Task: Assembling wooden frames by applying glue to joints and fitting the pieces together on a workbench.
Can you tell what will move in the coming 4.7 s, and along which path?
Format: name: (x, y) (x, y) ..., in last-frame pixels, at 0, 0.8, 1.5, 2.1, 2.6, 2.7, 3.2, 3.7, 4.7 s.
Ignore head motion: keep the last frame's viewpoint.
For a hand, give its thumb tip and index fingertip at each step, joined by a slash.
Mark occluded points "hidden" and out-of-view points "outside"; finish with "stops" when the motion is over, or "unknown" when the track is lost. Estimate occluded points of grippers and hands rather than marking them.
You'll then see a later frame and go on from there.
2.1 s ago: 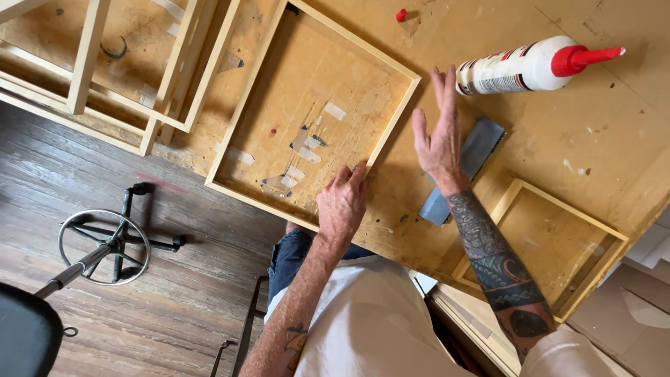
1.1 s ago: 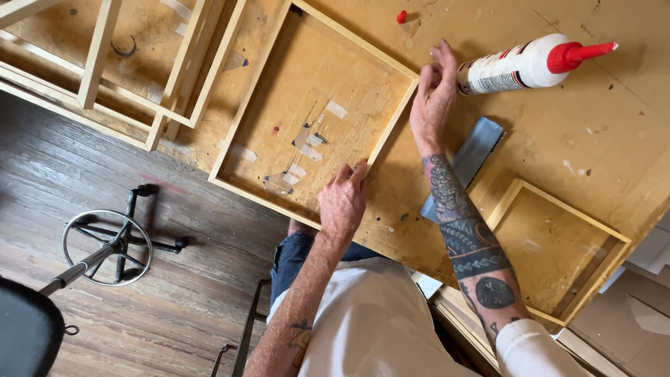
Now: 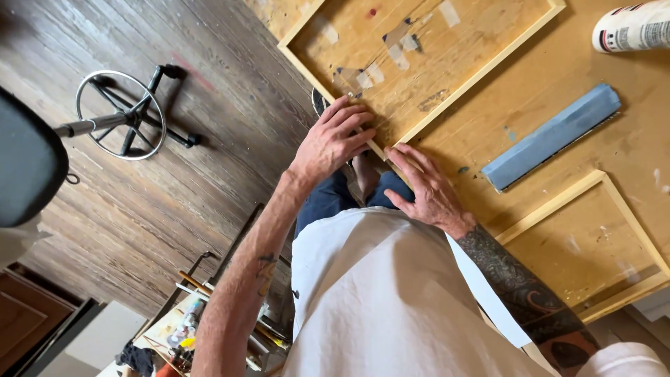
rectangular light wooden frame: (419, 31) (419, 37) (431, 120) (156, 220) outside outside outside outside outside
left hand: (374, 142)/(374, 132) (376, 146)/(372, 134) (426, 268)/(423, 247) (193, 302)/(173, 277) (138, 339)/(97, 358) (106, 354)/(61, 369) (26, 345)/outside outside outside
right hand: (382, 189)/(390, 149) (398, 197)/(408, 162) (593, 214)/(654, 176) (350, 327)/(339, 250) outside outside outside unknown

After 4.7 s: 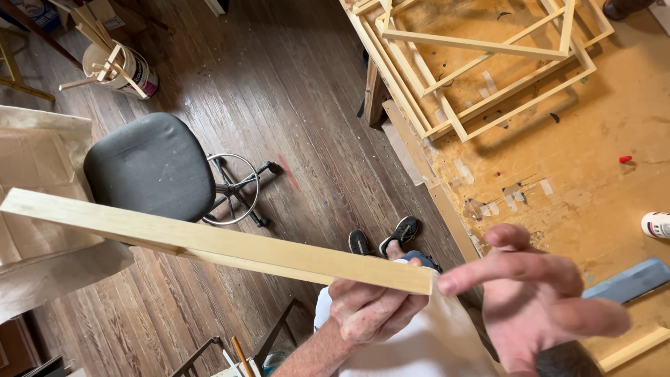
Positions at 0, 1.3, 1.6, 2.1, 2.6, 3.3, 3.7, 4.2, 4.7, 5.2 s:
rectangular light wooden frame: (230, 249) (293, 227) (302, 229) (291, 248) (282, 268) (278, 283) (280, 282) (291, 283) (295, 274) (286, 270)
left hand: (417, 266)/(411, 270) (273, 197)/(259, 187) (210, 201)/(204, 190) (245, 267)/(271, 298) (358, 285)/(341, 239) (392, 284)/(362, 234) (396, 283)/(363, 234) (408, 291)/(376, 240) (405, 284)/(375, 235) (393, 270)/(366, 230)
right hand: (535, 376)/(552, 316) (467, 314)/(507, 229) (383, 289)/(436, 220) (358, 266)/(409, 202) (362, 293)/(416, 216) (419, 340)/(455, 248) (441, 342)/(464, 246) (447, 353)/(475, 278) (484, 361)/(522, 267) (487, 372)/(493, 273)

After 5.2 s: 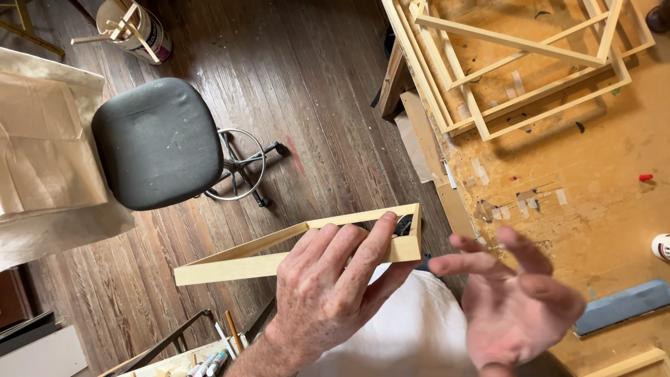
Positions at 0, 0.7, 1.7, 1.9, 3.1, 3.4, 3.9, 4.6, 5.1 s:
rectangular light wooden frame: (304, 247) (318, 224) (343, 226) (331, 231) (348, 230) (349, 228) (344, 228) (344, 239) (345, 240)
left hand: (414, 260)/(391, 216) (176, 222)/(186, 205) (416, 258)/(411, 205) (422, 257)/(412, 208) (437, 281)/(432, 231) (431, 277)/(431, 224) (433, 275)/(428, 222) (437, 284)/(430, 233) (436, 284)/(432, 234)
right hand: (504, 372)/(524, 274) (486, 271)/(591, 194) (424, 272)/(520, 211) (448, 321)/(546, 256) outside/(499, 288) outside/(564, 291) outside/(493, 299) outside/(510, 308) outside/(506, 339)

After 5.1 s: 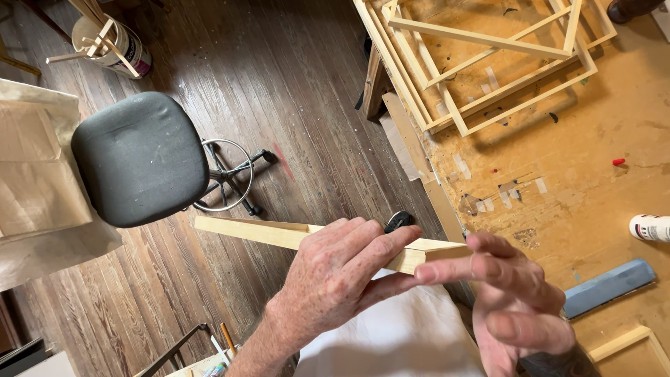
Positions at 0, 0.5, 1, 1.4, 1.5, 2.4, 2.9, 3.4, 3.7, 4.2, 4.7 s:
rectangular light wooden frame: (330, 243) (308, 243) (298, 217) (258, 194) (245, 183) (217, 231) (218, 227) (222, 224) (229, 221) (241, 217) (246, 219)
left hand: (420, 279)/(414, 231) (416, 263)/(401, 219) (368, 230)/(358, 233) (245, 171)/(263, 153) (281, 185)/(290, 151) (375, 235)/(375, 187) (377, 229)/(375, 181) (390, 240)/(393, 193) (395, 242)/(398, 196) (395, 247)/(405, 202) (396, 242)/(408, 202)
right hand: outside/(488, 327) (457, 324)/(489, 254) (446, 237)/(475, 164) (496, 252)/(449, 155) (490, 301)/(458, 182) (412, 345)/(435, 290) (461, 342)/(474, 255) (475, 342)/(478, 252) (446, 306)/(524, 233) (466, 315)/(513, 239) (430, 358)/(458, 298)

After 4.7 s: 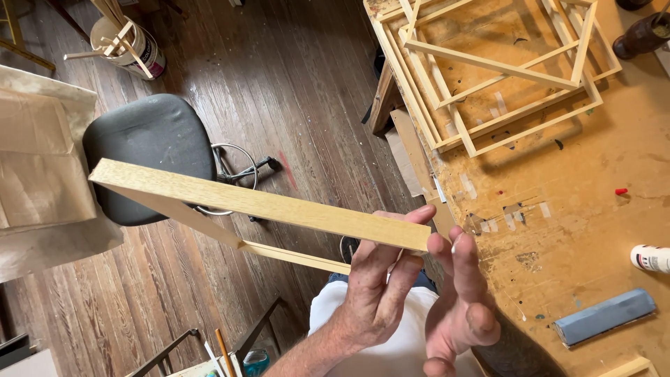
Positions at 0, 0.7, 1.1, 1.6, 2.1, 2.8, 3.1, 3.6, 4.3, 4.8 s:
rectangular light wooden frame: (267, 224) (274, 217) (276, 217) (303, 165) (322, 219) (300, 230) (302, 223) (292, 224) (255, 271) (263, 274)
left hand: (413, 256)/(426, 218) (419, 260)/(438, 233) (421, 260)/(437, 226) (371, 239)/(389, 208) (241, 217)/(242, 218) (188, 248)/(179, 250) (194, 244)/(186, 193) (325, 261)/(330, 210) (384, 271)/(362, 228) (398, 280)/(376, 238)
right hand: (439, 374)/(473, 316) (499, 363)/(504, 277) outside/(551, 326) (505, 320)/(541, 249) (468, 221)/(548, 149) (402, 233)/(450, 160) (404, 227)/(469, 163) (350, 256)/(392, 195) (428, 304)/(499, 232) (452, 366)/(488, 311)

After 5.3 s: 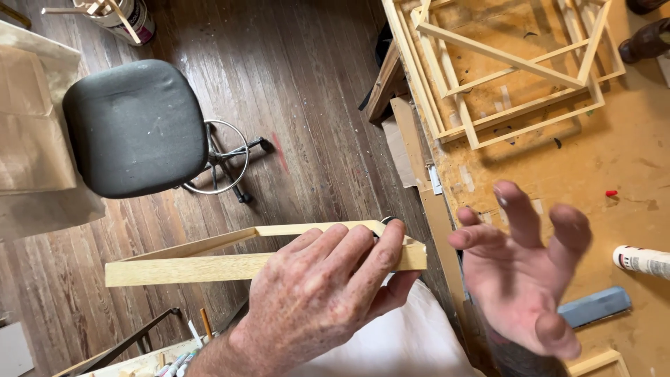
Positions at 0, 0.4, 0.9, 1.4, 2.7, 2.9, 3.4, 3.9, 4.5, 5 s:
rectangular light wooden frame: (272, 254) (276, 250) (279, 248) (292, 247) (313, 230) (314, 227) (427, 84) (534, 7) (496, 22) (496, 22)
left hand: (418, 267)/(398, 228) (428, 264)/(404, 227) (429, 261)/(408, 225) (434, 270)/(420, 239) (448, 258)/(432, 215) (446, 256)/(431, 214) outside/(249, 16) (409, 14)/(422, 14) (418, 20)/(430, 24) (529, 287)/(521, 289)
right hand: (545, 329)/(545, 221) (523, 329)/(534, 240) (471, 341)/(458, 281) (555, 333)/(502, 247) (464, 220)/(504, 172) (461, 241)/(502, 184) (624, 262)/(664, 241) (640, 320)/(659, 305) outside outside

